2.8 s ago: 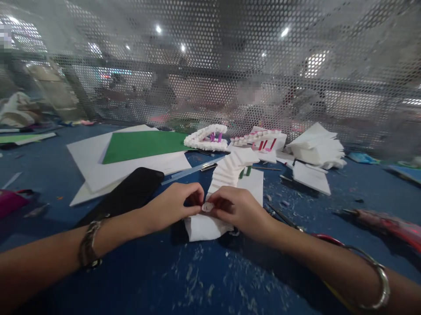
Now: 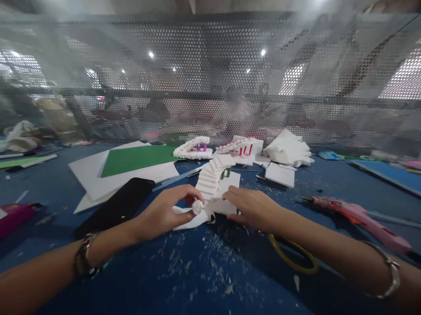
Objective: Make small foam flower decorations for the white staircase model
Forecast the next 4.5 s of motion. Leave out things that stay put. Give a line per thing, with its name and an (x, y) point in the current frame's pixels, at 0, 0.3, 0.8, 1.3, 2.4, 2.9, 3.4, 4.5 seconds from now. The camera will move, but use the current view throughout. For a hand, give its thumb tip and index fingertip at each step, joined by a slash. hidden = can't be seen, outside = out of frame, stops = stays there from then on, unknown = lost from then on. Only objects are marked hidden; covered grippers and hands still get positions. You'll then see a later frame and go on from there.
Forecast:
small white rolled flower: (197, 207) (220, 235) (226, 227) (218, 222) (216, 233) (221, 241) hidden (227, 239)
white marker with pink tip: hidden hidden hidden hidden hidden (280, 121) (243, 214) outside
left hand: (196, 212)/(202, 205) (213, 241)/(224, 236) (223, 234)/(229, 234) (219, 228)/(221, 237) (225, 239)/(223, 242) (220, 248)/(229, 243) (245, 228)/(226, 225) (216, 244)/(203, 261)
right hand: (230, 218)/(224, 204) (228, 206)/(226, 200) (263, 233)/(264, 228) (270, 232)/(267, 222) unknown

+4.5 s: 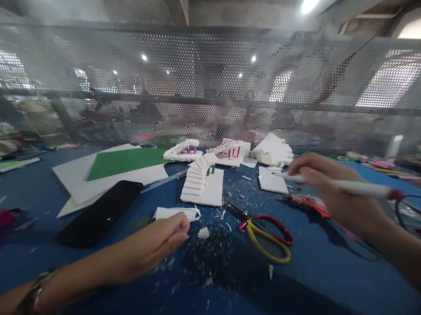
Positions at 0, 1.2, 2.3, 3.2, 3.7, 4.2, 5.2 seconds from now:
small white rolled flower: (204, 234) hidden (210, 234) (207, 222) (208, 228) (203, 236) (205, 234)
white marker with pink tip: (349, 186) (232, 218) (284, 222) (263, 239) (262, 240) (260, 237) (259, 235)
left hand: (194, 237)/(182, 254) (210, 225)/(209, 226) (208, 240)/(214, 233) (208, 225)/(206, 223) (208, 233)/(211, 226) (200, 245)/(213, 231) (203, 238)/(206, 234)
right hand: (296, 176)/(292, 187) (234, 207)/(236, 208) (249, 202)/(238, 203) (249, 228)/(233, 231) (249, 233)/(242, 239) (249, 230)/(243, 235) (247, 228)/(241, 235)

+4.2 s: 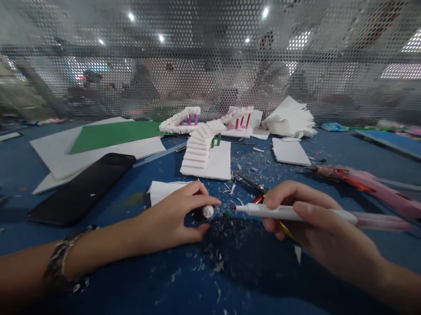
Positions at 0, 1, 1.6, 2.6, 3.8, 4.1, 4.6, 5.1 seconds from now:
small white rolled flower: (208, 212) (211, 210) (213, 200) (217, 211) (215, 206) (215, 210) stops
white marker with pink tip: (310, 215) (306, 213) (308, 220) (297, 223) (295, 223) (298, 222) (298, 222) (301, 217)
left hand: (205, 222)/(221, 207) (208, 215)/(213, 210) (213, 202)/(217, 206) (215, 213)/(220, 219) (217, 207)/(218, 217) (217, 210)/(216, 220) stops
right hand: (288, 204)/(274, 213) (281, 202)/(269, 212) (290, 213)/(264, 216) (281, 206)/(256, 213) (281, 223)/(258, 226) (286, 217)/(262, 220) (287, 214)/(262, 221) (285, 207)/(261, 216)

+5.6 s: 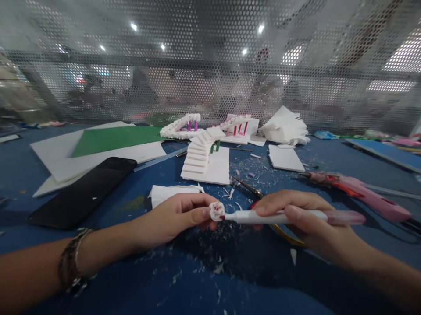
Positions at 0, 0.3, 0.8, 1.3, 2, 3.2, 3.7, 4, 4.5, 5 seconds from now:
small white rolled flower: (217, 211) (217, 212) (218, 214) (217, 215) (216, 210) (215, 206) (217, 209) (220, 200) (202, 199) (205, 198)
white marker with pink tip: (292, 217) (294, 216) (294, 215) (297, 218) (308, 229) (275, 266) (276, 275) (281, 258) (303, 227) (304, 229)
left hand: (222, 211)/(216, 225) (221, 213)/(218, 224) (225, 215)/(220, 228) (224, 216)/(222, 224) (223, 215)/(215, 216) (216, 209)/(209, 210) (215, 210)/(211, 212) (211, 205)/(208, 209) (210, 211)/(199, 202) (208, 205)/(199, 204)
right hand: (279, 211)/(258, 217) (281, 207)/(259, 215) (283, 206)/(257, 214) (290, 212)/(262, 217) (282, 226)/(260, 224) (263, 247)/(238, 227) (259, 266)/(234, 240) (261, 249)/(236, 223) (271, 217)/(246, 198) (273, 215)/(247, 202)

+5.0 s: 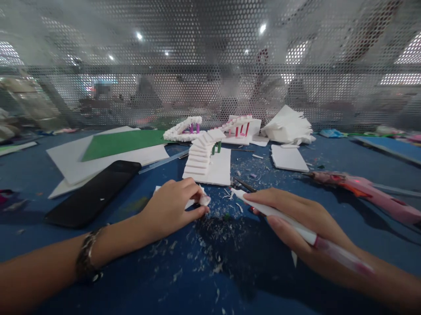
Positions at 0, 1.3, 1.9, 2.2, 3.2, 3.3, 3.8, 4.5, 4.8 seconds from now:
small white rolled flower: (204, 199) (217, 198) (218, 203) (217, 205) (216, 201) (216, 202) (217, 204) (217, 207) (219, 214)
white marker with pink tip: (297, 228) (286, 225) (281, 226) (283, 226) (284, 227) (279, 228) (283, 229) (292, 222) (296, 221)
left hand: (207, 205)/(199, 205) (217, 201)/(216, 197) (218, 210)/(214, 205) (218, 210)/(214, 206) (221, 207)/(212, 203) (221, 207)/(213, 203) (222, 209)/(212, 206) (221, 212)/(213, 208) (219, 217)/(212, 210)
right hand: (268, 215)/(242, 202) (267, 229)/(242, 208) (266, 234)/(242, 212) (265, 225)/(241, 208) (268, 236)/(242, 214) (268, 238)/(239, 219) (266, 235)/(236, 221) (274, 222)/(247, 218) (279, 217)/(252, 219)

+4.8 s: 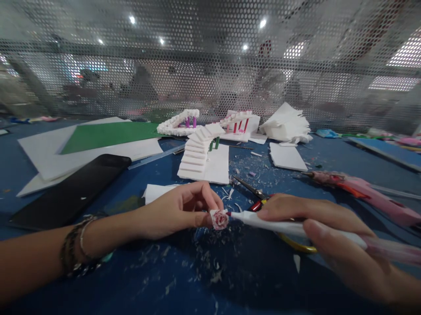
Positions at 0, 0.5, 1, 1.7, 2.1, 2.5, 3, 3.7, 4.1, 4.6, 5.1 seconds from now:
white marker with pink tip: (316, 233) (323, 243) (322, 257) (323, 247) (327, 257) (327, 256) (323, 261) (325, 265) (327, 250) (325, 249) (325, 254)
right hand: (293, 227)/(261, 228) (296, 233)/(261, 235) (297, 247)/(264, 242) (297, 240)/(266, 233) (298, 249)/(263, 239) (298, 249)/(260, 238) (293, 253)/(258, 235) (302, 260)/(258, 249) (301, 247)/(272, 239) (295, 235)/(266, 232) (295, 250)/(260, 242)

